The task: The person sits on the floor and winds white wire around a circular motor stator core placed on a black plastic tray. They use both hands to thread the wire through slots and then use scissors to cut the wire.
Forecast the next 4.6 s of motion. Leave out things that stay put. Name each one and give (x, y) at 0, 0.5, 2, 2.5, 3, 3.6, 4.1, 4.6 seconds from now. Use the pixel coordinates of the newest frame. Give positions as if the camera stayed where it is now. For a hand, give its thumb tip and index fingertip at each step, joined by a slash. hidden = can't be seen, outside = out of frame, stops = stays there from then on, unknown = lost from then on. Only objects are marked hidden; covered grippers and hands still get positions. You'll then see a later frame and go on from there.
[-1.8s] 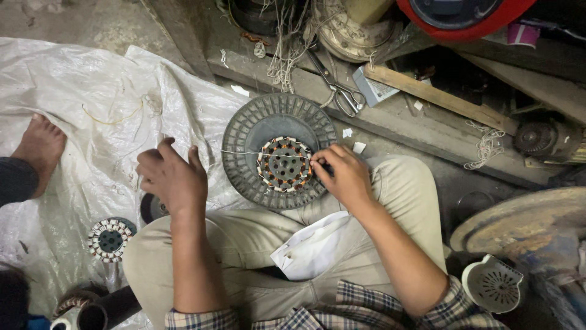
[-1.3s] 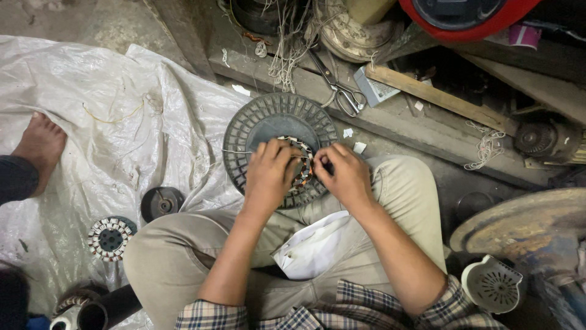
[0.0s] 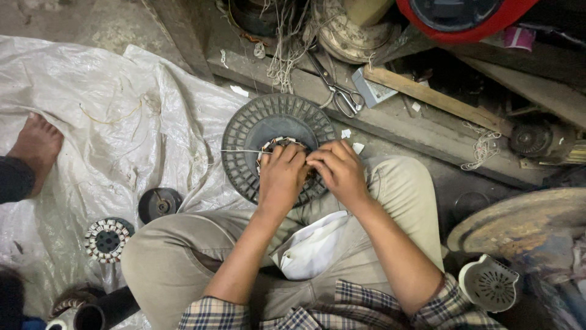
white string: (244, 150) (304, 154) (286, 158) (246, 147) (241, 146) (244, 147) (246, 150) (309, 155)
left hand: (309, 165)/(306, 157) (297, 154)/(296, 148) (270, 145)/(260, 134) (299, 160)/(302, 155) (305, 162)/(300, 140) (311, 167)/(308, 161) (301, 159)/(298, 148) (238, 157)/(240, 132)
right hand: (315, 161)/(314, 156) (322, 157)/(324, 151) (311, 162)/(314, 158) (325, 151)/(325, 147) (312, 164)/(312, 160) (324, 152)/(324, 146) (307, 176)/(308, 166) (376, 152)/(374, 170)

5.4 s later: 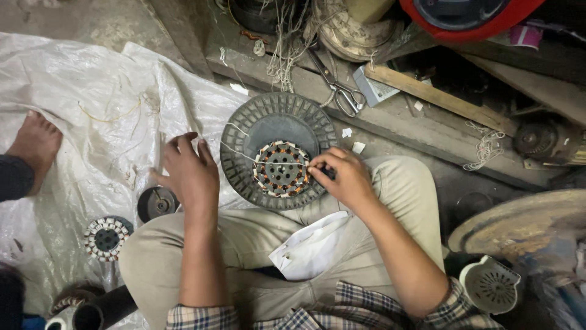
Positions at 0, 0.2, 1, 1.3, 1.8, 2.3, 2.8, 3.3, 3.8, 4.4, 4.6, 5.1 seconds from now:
white string: (256, 161) (256, 162) (236, 153) (238, 152) (239, 149) (240, 151) (241, 156) (253, 161) (253, 156) (278, 163) (240, 151) (240, 151)
left hand: (202, 143)/(191, 137) (220, 139)/(202, 128) (298, 164)/(300, 156) (303, 168)/(303, 162) (306, 165)/(307, 160) (303, 162)/(300, 148) (305, 161)/(294, 150) (294, 162)/(295, 178) (182, 133)/(192, 119) (265, 145)/(259, 135) (302, 171)/(305, 159) (299, 159)/(298, 155)
right hand: (312, 169)/(315, 165) (312, 170)/(316, 166) (312, 167)/(312, 163) (309, 169)/(313, 165) (316, 157)/(315, 158) (313, 166)/(313, 162) (313, 168)/(316, 155) (329, 163)/(324, 159) (387, 136)/(391, 112) (307, 173)/(313, 167) (309, 176)/(314, 170) (317, 165)/(318, 161)

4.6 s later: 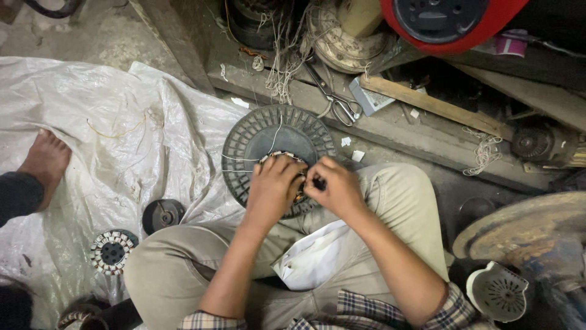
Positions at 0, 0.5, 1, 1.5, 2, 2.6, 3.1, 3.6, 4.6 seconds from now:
white string: (240, 160) (240, 160) (240, 161) (242, 159) (241, 160) (244, 159) (327, 153) (305, 169) (257, 158)
left hand: (301, 178)/(303, 167) (298, 166)/(297, 162) (302, 173)/(300, 168) (304, 174)/(300, 168) (305, 179)/(301, 163) (298, 172)/(304, 164) (293, 165)/(297, 175) (236, 144)/(257, 141) (217, 148)/(179, 147)
right hand: (309, 183)/(314, 177) (316, 172)/(317, 168) (307, 173)/(314, 168) (322, 161)/(322, 159) (310, 169)/(310, 165) (316, 170)/(318, 166) (382, 141)/(378, 119) (386, 140)/(383, 121) (315, 174)/(317, 172)

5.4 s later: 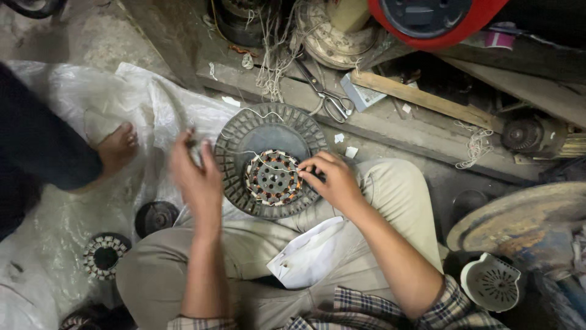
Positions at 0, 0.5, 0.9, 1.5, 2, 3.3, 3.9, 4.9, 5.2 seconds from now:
white string: (244, 154) (243, 157) (228, 158) (283, 172) (298, 168) (253, 163) (234, 156) (234, 156) (245, 150)
left hand: (212, 145)/(195, 133) (203, 147)/(158, 146) (300, 180)/(296, 168) (248, 152)/(261, 175) (225, 168)/(245, 188) (222, 149)/(215, 142) (294, 175)/(294, 170) (289, 168)/(287, 164) (292, 171)/(293, 169)
right hand: (301, 175)/(304, 169) (300, 176)/(302, 167) (305, 166)/(310, 169) (300, 182)/(309, 180) (364, 170)/(348, 173) (301, 174)/(304, 172) (313, 165)/(315, 161) (301, 178)/(304, 170) (323, 160)/(317, 144)

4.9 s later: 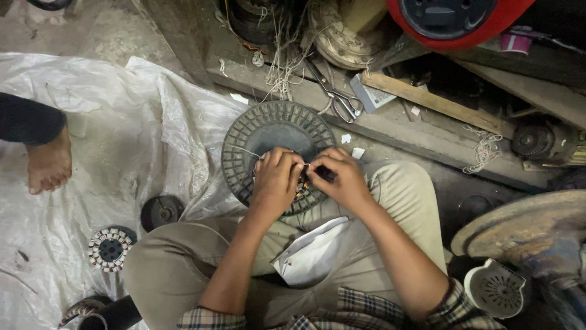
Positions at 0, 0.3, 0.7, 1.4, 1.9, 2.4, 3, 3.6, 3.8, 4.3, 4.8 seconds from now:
white string: (245, 152) (258, 147) (293, 172) (280, 161) (258, 160) (233, 152) (238, 154) (265, 138) (286, 164) (292, 154) (258, 156)
left hand: (300, 166)/(299, 162) (304, 170)/(304, 167) (255, 146)/(274, 150) (189, 144)/(204, 134) (215, 151)/(192, 144) (290, 169)/(288, 157) (291, 158)/(288, 153) (286, 157)/(291, 170) (225, 148)/(253, 164) (188, 153)/(209, 123) (209, 150)/(188, 146)
right hand: (312, 177)/(314, 169) (335, 160)/(329, 143) (311, 183)/(325, 186) (336, 194)/(339, 207) (317, 172)/(317, 168) (306, 171)/(311, 167) (308, 173)/(309, 165) (307, 180)/(309, 170) (333, 185)/(330, 194) (342, 168)/(343, 178) (322, 165)/(322, 161)

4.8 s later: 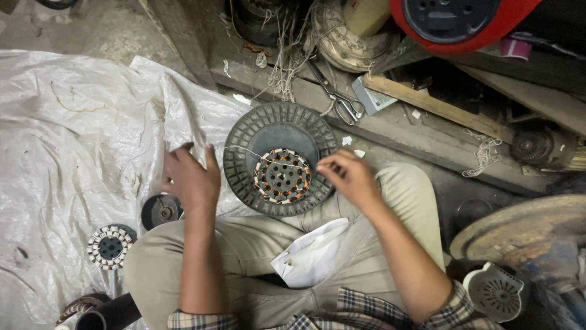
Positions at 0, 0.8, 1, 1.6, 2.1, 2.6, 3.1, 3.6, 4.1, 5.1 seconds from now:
white string: (258, 157) (245, 155) (244, 154) (244, 153) (245, 155) (247, 155) (245, 154) (246, 153) (245, 152) (308, 158)
left hand: (209, 149)/(188, 146) (303, 172)/(303, 166) (303, 171)/(298, 164) (298, 168)/(298, 163) (298, 173)/(299, 160) (298, 172)/(299, 160) (296, 172)/(295, 159) (306, 176)/(304, 162) (302, 166)/(298, 159) (223, 141)/(239, 173)
right hand: (322, 165)/(321, 162) (318, 170)/(320, 166) (313, 171)/(314, 167) (307, 171)/(310, 165) (313, 170)/(315, 154) (310, 168)/(312, 156) (310, 170)/(312, 154) (322, 159)/(324, 143) (311, 171)/(312, 166) (416, 152)/(383, 162)

